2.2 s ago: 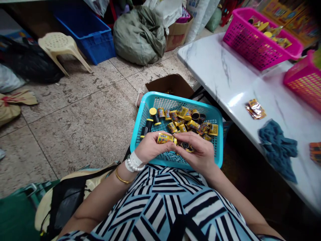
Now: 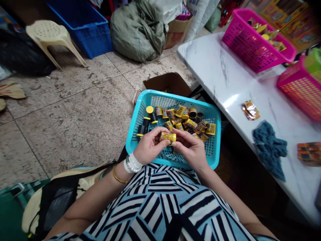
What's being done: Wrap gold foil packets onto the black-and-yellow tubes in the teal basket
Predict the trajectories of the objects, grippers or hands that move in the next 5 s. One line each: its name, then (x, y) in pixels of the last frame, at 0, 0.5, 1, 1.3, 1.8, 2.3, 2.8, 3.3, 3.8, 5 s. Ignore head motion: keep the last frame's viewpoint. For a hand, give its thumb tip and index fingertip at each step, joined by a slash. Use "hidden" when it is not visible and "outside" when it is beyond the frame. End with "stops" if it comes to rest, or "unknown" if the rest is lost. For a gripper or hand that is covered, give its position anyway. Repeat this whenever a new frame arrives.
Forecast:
black-and-yellow tube in gold wrapper: (169, 137) (168, 137) (167, 140) (169, 145) (167, 144) (169, 140) (168, 141) (171, 148) (169, 141) (167, 142)
left hand: (171, 141)/(170, 134) (172, 142)/(170, 134) (171, 142)/(171, 138) (172, 145)/(175, 144) (171, 141)/(171, 135) (172, 142)/(169, 135) (172, 142)/(168, 139) (176, 153)/(174, 148) (174, 141)/(170, 136) (169, 135)/(166, 140)
right hand: (172, 144)/(173, 131) (174, 145)/(174, 133) (172, 148)/(172, 139) (170, 151)/(172, 143) (173, 148)/(173, 147) (173, 144)/(173, 138) (173, 145)/(172, 140) (178, 137)/(173, 140) (176, 147)/(177, 138) (169, 149)/(171, 140)

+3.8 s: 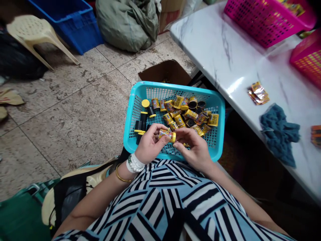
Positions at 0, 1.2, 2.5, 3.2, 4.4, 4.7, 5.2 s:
left hand: (171, 137)/(167, 131) (166, 130)/(164, 135) (169, 128)/(165, 137) (181, 154)/(172, 161) (147, 124)/(144, 118) (150, 119)/(149, 115) (146, 121)/(145, 118)
right hand: (174, 143)/(175, 132) (168, 144)/(169, 135) (173, 141)/(172, 141) (181, 144)/(176, 140) (279, 89)/(283, 89) (258, 84)/(262, 81) (252, 96)/(256, 98)

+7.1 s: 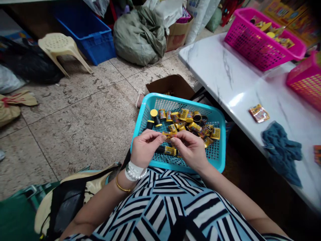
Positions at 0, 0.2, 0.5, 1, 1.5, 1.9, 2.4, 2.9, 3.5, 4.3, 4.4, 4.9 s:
black tube with yellow cap: (160, 149) (160, 149) (160, 149) (160, 149) (160, 149) (166, 144) (178, 133) (186, 132) (181, 139) (176, 142) (173, 139) (170, 140)
gold foil packet: (168, 135) (163, 129) (158, 125) (158, 127) (156, 129) (161, 133) (164, 132) (173, 128) (170, 136) (173, 141) (171, 139) (169, 139)
left hand: (165, 136)/(164, 138) (158, 130)/(157, 129) (150, 126)/(149, 127) (153, 127)/(151, 129) (154, 128)/(151, 131) (161, 132)/(158, 132) (163, 131)/(158, 132) (172, 125)/(169, 129) (183, 142)/(173, 133) (177, 139)/(175, 137) (178, 142)/(177, 136) (178, 144)/(175, 138)
right hand: (173, 138)/(173, 142) (168, 131)/(167, 133) (163, 125)/(163, 129) (163, 128)/(162, 131) (161, 135)/(161, 140) (165, 151)/(159, 141) (179, 138)/(179, 126) (179, 138)/(184, 127) (182, 145)/(182, 128) (178, 149)/(179, 142) (176, 147)/(177, 140) (177, 143)/(178, 140)

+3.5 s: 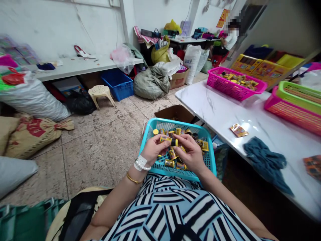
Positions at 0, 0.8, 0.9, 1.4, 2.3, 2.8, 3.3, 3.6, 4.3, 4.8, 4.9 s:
black tube with yellow cap: (173, 143) (171, 146) (170, 145) (169, 147) (171, 150) stops
gold foil packet: (166, 140) (170, 146) (169, 145) (168, 147) (170, 149) (171, 149) (172, 148) (171, 148) (173, 151) stops
left hand: (172, 142)/(169, 140) (171, 142)/(172, 144) (172, 145)/(173, 143) (174, 149)/(173, 147) (173, 146)/(172, 153) (173, 146)/(173, 153) (173, 145)/(173, 150) (172, 145)/(172, 149) (172, 153)/(177, 149) (174, 149)/(173, 151) (175, 151)/(174, 152)
right hand: (174, 147)/(172, 134) (173, 151)/(173, 145) (172, 150)/(173, 146) (173, 149)/(175, 148) (176, 154)/(174, 151) (176, 157)/(174, 155) (175, 155)/(177, 149) (175, 155)/(176, 149) (177, 153)/(178, 152) (175, 150)/(176, 153) (175, 151)/(176, 154)

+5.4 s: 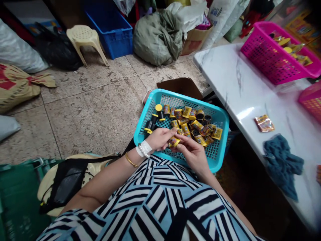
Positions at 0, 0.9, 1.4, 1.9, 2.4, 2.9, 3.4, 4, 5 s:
gold foil packet: hidden hidden hidden hidden hidden (262, 120) (266, 116) (182, 130) (176, 130)
left hand: (178, 128)/(173, 140) (184, 134)/(176, 142) (182, 133)/(177, 139) (184, 140)/(181, 139) (178, 132)/(174, 129) (152, 114)/(150, 112) (161, 121)/(158, 117) (179, 128)/(173, 130) (168, 126)/(168, 132)
right hand: (177, 145)/(176, 135) (183, 150)/(183, 146) (176, 147)/(182, 139) (179, 145)/(182, 140) (241, 128)/(241, 123) (259, 126)/(261, 126) (265, 123)/(261, 126) (180, 134)/(179, 139) (181, 124)/(179, 136)

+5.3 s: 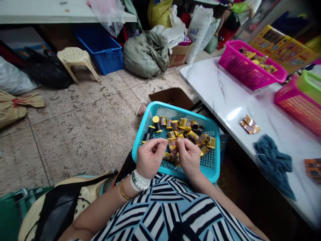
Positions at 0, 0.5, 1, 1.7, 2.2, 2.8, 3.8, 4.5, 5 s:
gold foil packet: (173, 143) (167, 140) (153, 130) (161, 134) (160, 135) (163, 139) (163, 140) (165, 142) (162, 140)
black tube with yellow cap: hidden hidden (157, 143) (173, 138) (169, 138) (170, 141) (167, 142) (168, 142) (165, 141)
left hand: (167, 142)/(168, 143) (168, 143)/(167, 141) (154, 131)/(152, 130) (163, 135)/(158, 135) (161, 132)/(158, 136) (161, 134)/(158, 139) (166, 139)/(158, 136) (167, 136)/(165, 139) (170, 142)/(167, 131)
right hand: (177, 139)/(175, 150) (170, 144)/(168, 149) (153, 146)/(159, 140) (175, 142)/(174, 133) (172, 144)/(173, 132) (175, 147)/(171, 144) (168, 150)/(173, 141) (170, 148)/(171, 139) (168, 149)/(170, 140)

